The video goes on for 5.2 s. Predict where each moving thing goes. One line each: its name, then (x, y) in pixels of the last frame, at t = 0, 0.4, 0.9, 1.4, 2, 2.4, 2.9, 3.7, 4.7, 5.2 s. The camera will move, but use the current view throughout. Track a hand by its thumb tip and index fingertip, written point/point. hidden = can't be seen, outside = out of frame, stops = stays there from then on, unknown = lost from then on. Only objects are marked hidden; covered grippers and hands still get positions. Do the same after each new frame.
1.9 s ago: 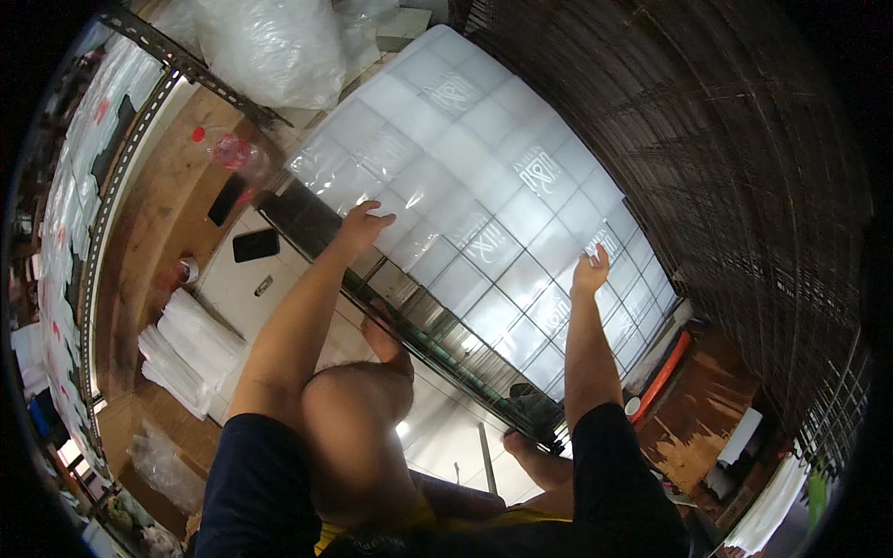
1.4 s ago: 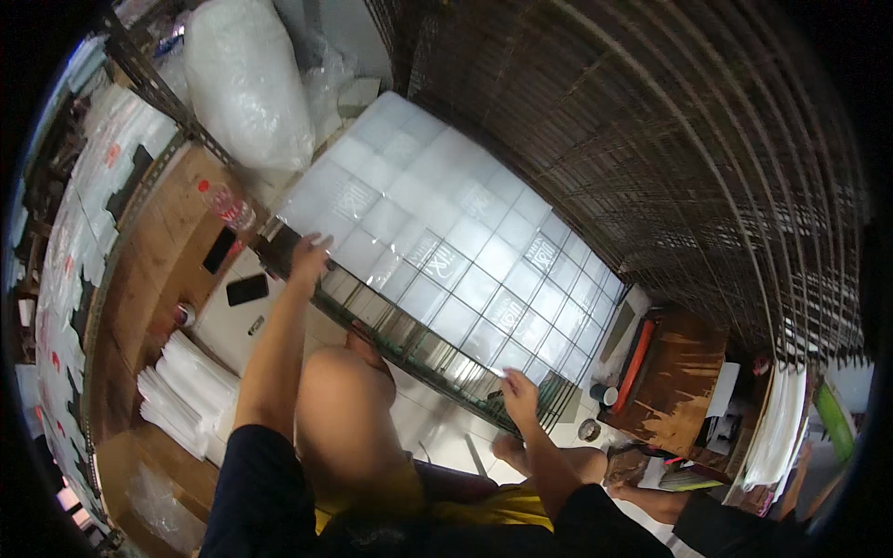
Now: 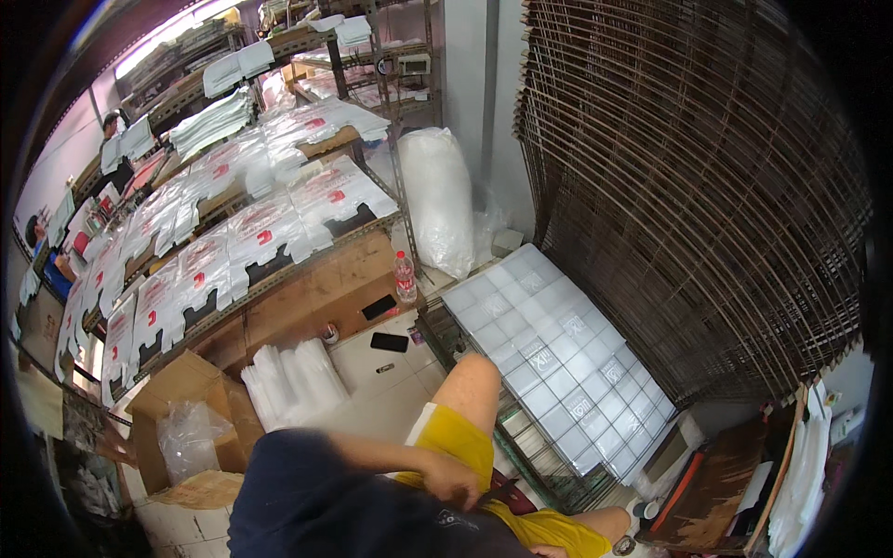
frosted plastic bag with white logo: hidden hidden hidden hidden hidden hidden (806, 471) (704, 462) (594, 390) (565, 378)
left hand: (452, 507)/(466, 510) (439, 508)/(458, 514) (445, 514)/(457, 517) (446, 503)/(455, 502) (485, 456)/(491, 460) (511, 438)/(518, 447) (514, 446)/(518, 451) (616, 418)/(636, 475) (544, 331)/(542, 324) (505, 316)/(505, 311)
right hand: (522, 534)/(519, 527) (523, 544)/(520, 536) outside/(522, 552) (513, 549)/(514, 539) (616, 539)/(629, 528) unknown

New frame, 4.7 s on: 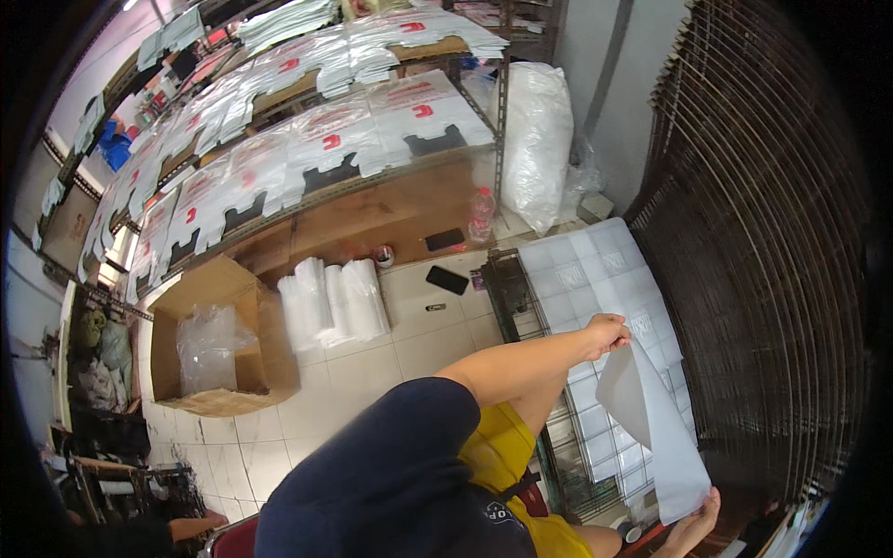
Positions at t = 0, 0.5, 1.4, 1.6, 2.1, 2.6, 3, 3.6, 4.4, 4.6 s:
frosted plastic bag with white logo: (653, 418) (627, 387) (589, 349) (588, 346) (589, 343) (596, 345) stops
left hand: (628, 335)/(627, 325) (589, 298)/(590, 291) (543, 318)/(544, 316) (541, 316)/(542, 311) (543, 311)/(543, 307) (543, 313)/(541, 307) (524, 332)/(522, 319) (492, 365)/(494, 357) (547, 443)/(558, 428) (558, 491)/(572, 481)
right hand: (713, 499)/(714, 488) (666, 437)/(668, 427) (606, 417)/(611, 412) (606, 415)/(611, 410) (606, 411)/(609, 407) (605, 413)/(609, 409) (589, 434)/(595, 432) (627, 508)/(632, 505) (693, 547)/(700, 546) unknown

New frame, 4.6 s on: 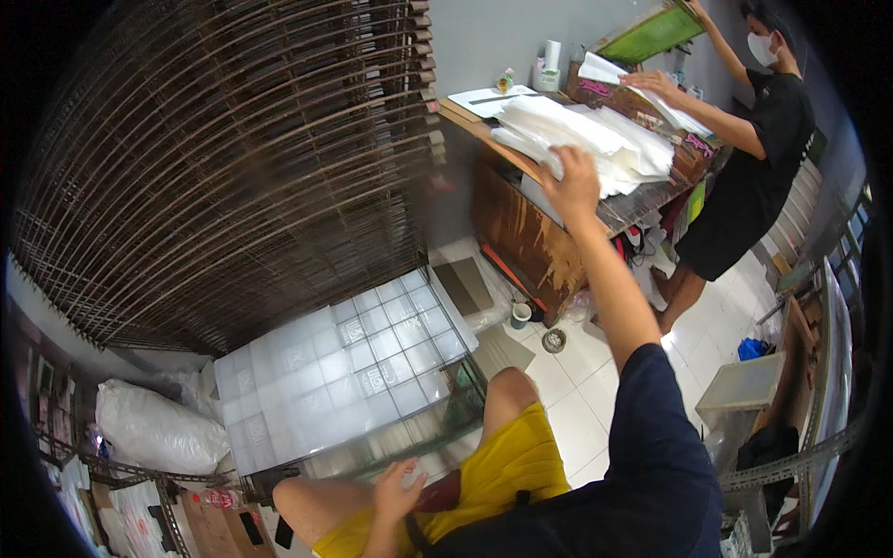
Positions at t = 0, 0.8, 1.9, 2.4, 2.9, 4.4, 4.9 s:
frosted plastic bag with white logo: hidden (566, 131) (545, 209) (397, 285) (392, 410) (348, 347) (350, 334)
left hand: (419, 478)/(408, 463) (423, 473)/(412, 461) (405, 337)/(404, 312) (281, 363)/(293, 377) (311, 449)/(315, 442) (333, 399)/(318, 398) (345, 402)/(335, 398)
right hand: (544, 171)/(549, 156) (586, 136)/(581, 128) (607, 27)/(594, 26) (541, 128)/(541, 141) (503, 359)/(489, 353) (425, 334)/(421, 321) (427, 329)/(422, 315)

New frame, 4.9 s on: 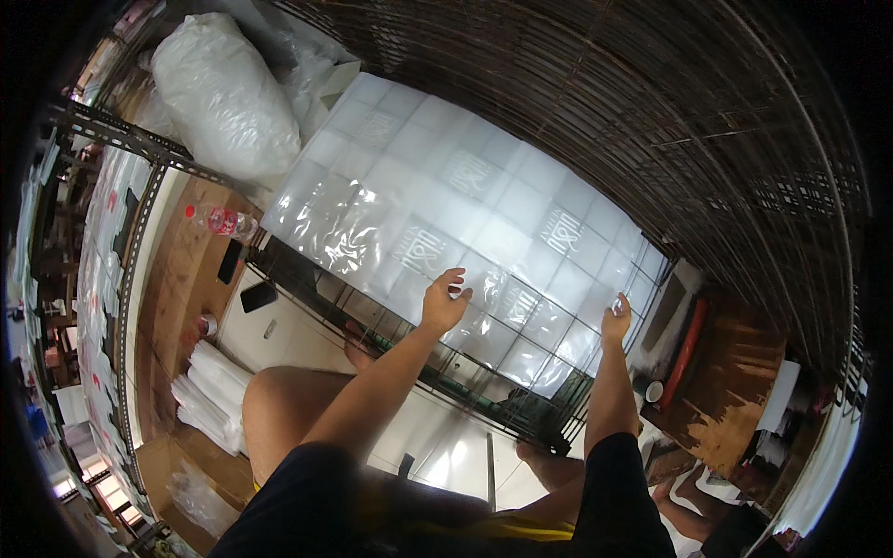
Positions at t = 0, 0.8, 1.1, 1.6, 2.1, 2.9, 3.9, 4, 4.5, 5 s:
frosted plastic bag with white logo: hidden hidden hidden hidden hidden outside (506, 307) stops
left hand: (468, 292)/(462, 272) (507, 422)/(525, 376) (449, 485)/(468, 454) (453, 452)/(462, 419) (603, 545)/(630, 473) (479, 414)/(512, 403) (422, 323)/(429, 311) (422, 324)/(427, 313) (416, 320)/(421, 307) (415, 319)/(419, 306)
right hand: (607, 310)/(619, 293) (722, 424)/(739, 414) unknown

